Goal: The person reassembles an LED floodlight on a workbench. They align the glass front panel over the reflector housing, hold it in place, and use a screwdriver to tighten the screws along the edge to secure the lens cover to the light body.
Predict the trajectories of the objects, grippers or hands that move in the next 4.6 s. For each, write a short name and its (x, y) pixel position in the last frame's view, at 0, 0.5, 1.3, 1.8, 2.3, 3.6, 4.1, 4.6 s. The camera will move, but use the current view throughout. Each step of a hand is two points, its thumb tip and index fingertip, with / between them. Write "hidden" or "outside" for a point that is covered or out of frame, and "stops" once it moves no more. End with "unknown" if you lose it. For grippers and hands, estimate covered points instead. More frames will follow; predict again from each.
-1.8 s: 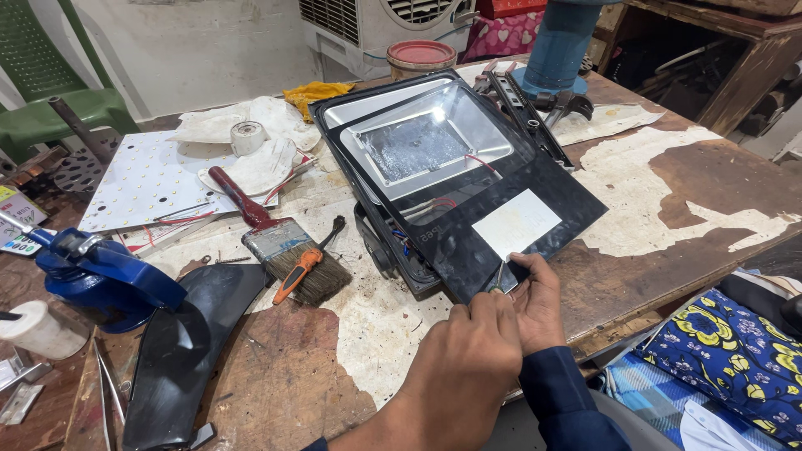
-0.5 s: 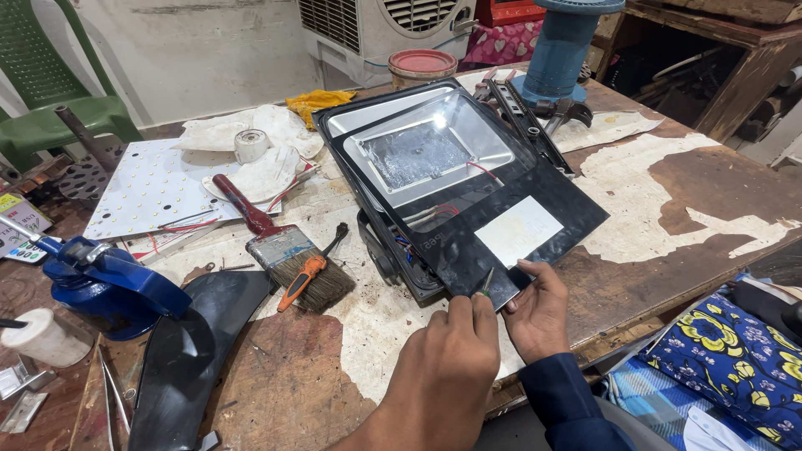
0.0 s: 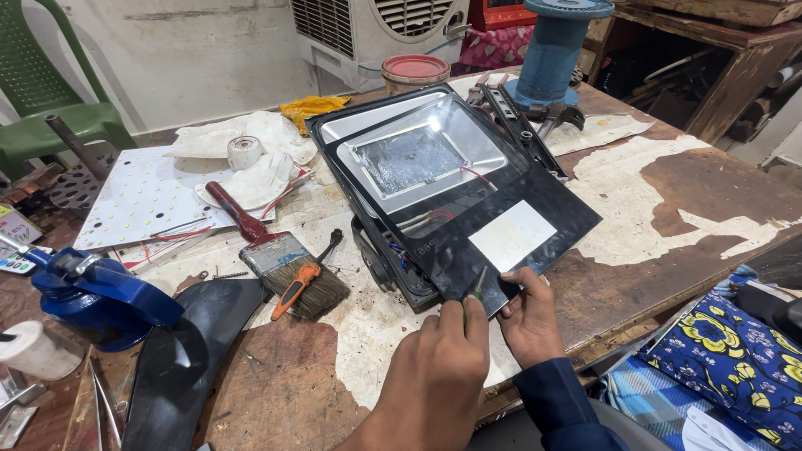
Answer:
black-bordered glass panel with white label: (461, 202) (462, 201) (461, 201) (455, 200) (450, 186) (442, 139) (460, 69) (447, 33)
black floodlight housing with reflector: (427, 182) (427, 182) (427, 182) (427, 182) (431, 190) (422, 174) (436, 165) (437, 173)
green-handled screwdriver: (476, 294) (371, 260) (355, 284) stops
black power cable: hidden hidden hidden hidden (551, 247) (513, 255) (525, 261) (530, 260)
left hand: (462, 369)/(467, 299) (375, 307)/(368, 283) (457, 349)/(437, 298) (473, 308)/(473, 277) (469, 278)/(457, 257) (409, 189)/(409, 164) (394, 80)/(377, 42) (378, 33)/outside
right hand: (509, 274)/(518, 278) (512, 266)/(519, 274) (528, 267)/(522, 272) (580, 258)/(514, 250) (514, 251)/(485, 257) (450, 256)/(444, 243) (459, 257)/(451, 245) (452, 249)/(448, 234)

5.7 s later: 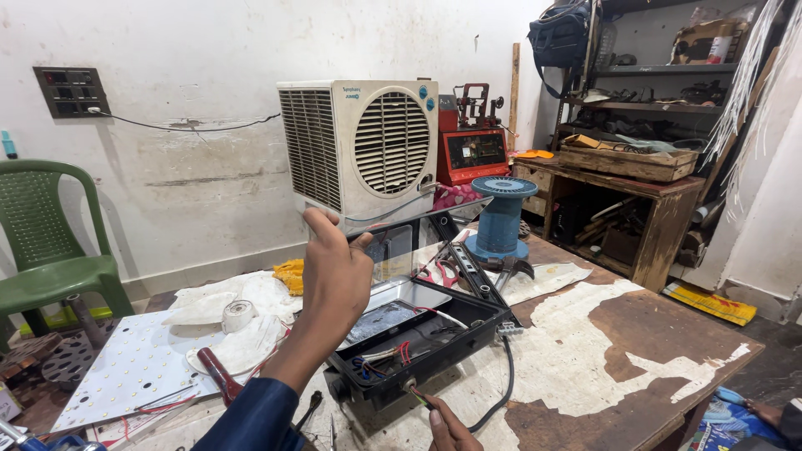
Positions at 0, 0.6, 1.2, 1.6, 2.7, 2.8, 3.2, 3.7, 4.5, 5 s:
black-bordered glass panel with white label: (401, 229) (412, 309) (417, 331) (416, 339) (426, 353) stops
green-handled screwdriver: (333, 438) (333, 438) (333, 438) (333, 438) (333, 438) (333, 438) (333, 438) outside outside outside
black power cable: (499, 403) (502, 405) (508, 417) (516, 408) hidden hidden hidden hidden hidden hidden
left hand: (356, 238)/(333, 220) (401, 366)/(394, 336) (422, 425)/(422, 412) (429, 441)/(425, 439) outside outside (357, 444)/(338, 449) outside outside outside
right hand: (425, 387)/(421, 372) (431, 406)/(426, 394) (458, 431)/(446, 441) (505, 421)/(471, 420) outside/(467, 446) outside/(467, 446) (477, 447)/(481, 430) (481, 447)/(482, 444) stops

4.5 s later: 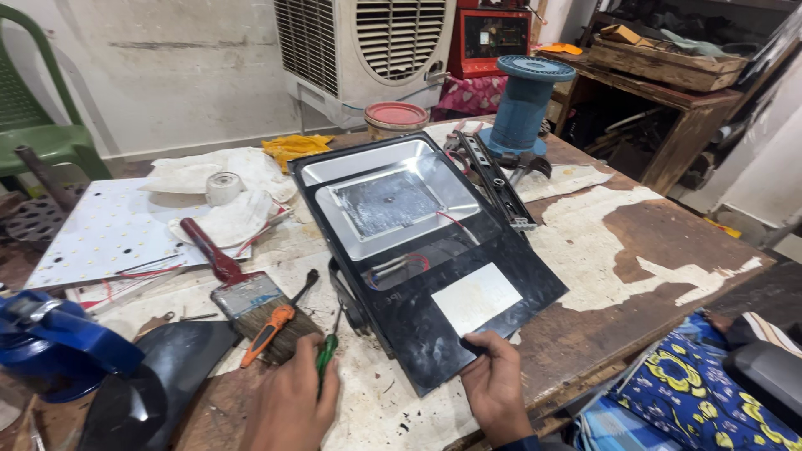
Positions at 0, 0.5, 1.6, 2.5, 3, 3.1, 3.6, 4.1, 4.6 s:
green-handled screwdriver: (331, 342) (318, 339) (318, 336) (337, 357) (403, 303) stops
left hand: (332, 361)/(319, 337) (286, 360)/(285, 341) (279, 352)/(285, 356) (304, 378)/(292, 364) (359, 345)/(376, 324) (355, 349)/(378, 327) (345, 353)/(382, 328) (355, 351)/(384, 331) (356, 359)/(386, 327)
right hand: (476, 336)/(477, 335) (473, 335)/(478, 337) (465, 363)/(467, 341) (469, 339)/(460, 325) (462, 325)/(464, 326) (463, 326)/(466, 327) (460, 333)/(473, 329) (479, 322)/(471, 325) (461, 327)/(474, 329)

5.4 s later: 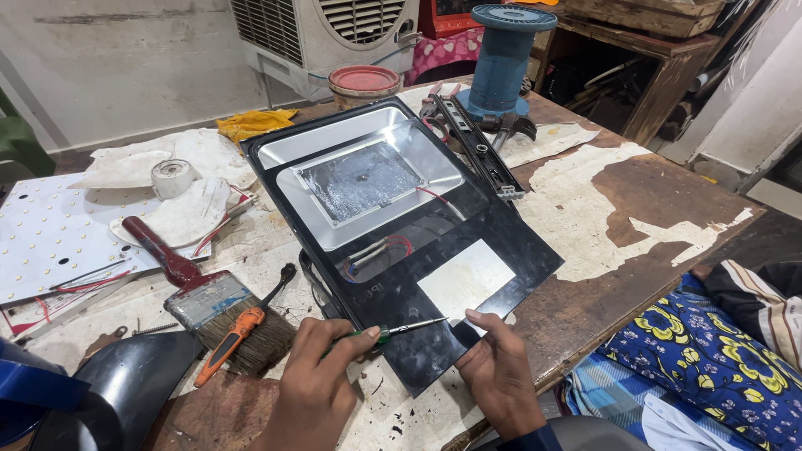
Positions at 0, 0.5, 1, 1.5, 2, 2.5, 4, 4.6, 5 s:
green-handled screwdriver: (383, 333) (389, 334) (394, 345) (390, 337) (378, 325) (387, 333) (383, 334) (367, 316) (377, 312)
left hand: (339, 370)/(371, 332) (342, 374)/(377, 335) (345, 373)/(379, 345) (344, 369)/(376, 339) (331, 360)/(364, 327) (341, 361)/(373, 333) (344, 362)/(368, 332) (327, 359)/(358, 317) (342, 363)/(375, 309)

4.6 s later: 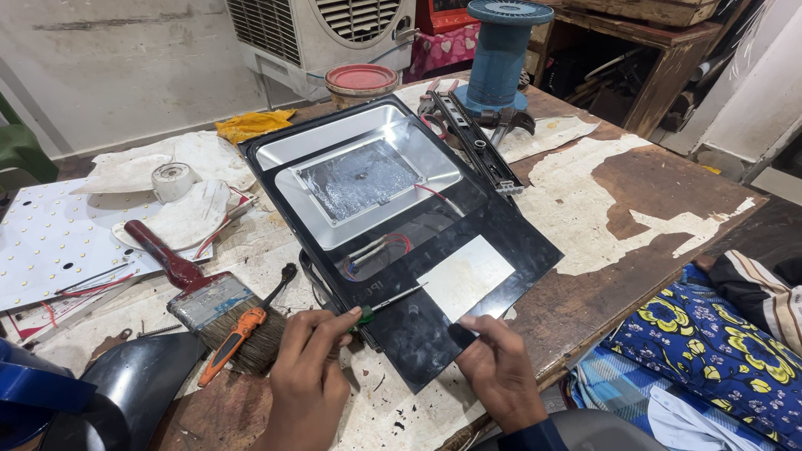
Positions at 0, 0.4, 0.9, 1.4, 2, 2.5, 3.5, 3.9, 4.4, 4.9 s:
green-handled screwdriver: (366, 314) (376, 308) (370, 307) (389, 317) (344, 292) (275, 264) (226, 275) (251, 280) (268, 301) (278, 320)
left hand: (328, 357)/(357, 316) (342, 360)/(373, 308) (355, 359)/(378, 300) (372, 360)/(397, 305) (330, 337)/(357, 281) (270, 292)/(264, 266) (252, 291)/(222, 266) (277, 295)/(264, 288) (287, 314)/(274, 286) (254, 340)/(240, 317)
right hand: (471, 319)/(463, 315) (464, 309)/(464, 298) (458, 311)/(466, 308) (455, 308)/(454, 299) (456, 311)/(467, 307) (462, 304)/(456, 298) (457, 306)/(512, 288) (445, 314)/(538, 289) stops

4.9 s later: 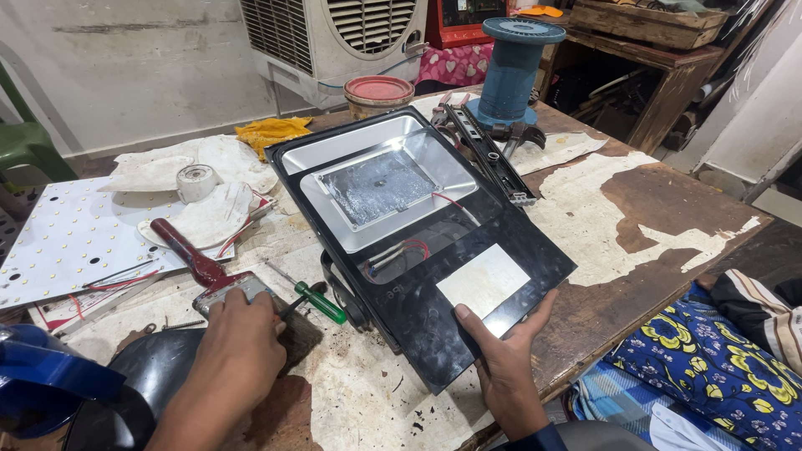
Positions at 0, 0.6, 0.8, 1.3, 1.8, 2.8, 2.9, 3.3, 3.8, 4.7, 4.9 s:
orange-handled wire brush: (269, 326) (170, 314) (205, 310) hidden hidden (410, 391) (419, 397) hidden hidden (369, 401) (368, 444)
left hand: (275, 338)/(262, 314) (221, 313)/(199, 282) (253, 308)/(241, 268) (360, 373)/(398, 326) (330, 401)/(373, 344) (388, 415)/(437, 371) (385, 399)/(431, 354) (390, 362)/(422, 303) (359, 367)/(411, 306) (368, 428)/(397, 381) (362, 436)/(403, 406)
right hand: (461, 316)/(549, 296) (462, 316)/(550, 294) (460, 315)/(547, 295) (460, 312)/(510, 287) (463, 307)/(472, 283) (478, 316)/(470, 291) (479, 316)/(469, 292) stops

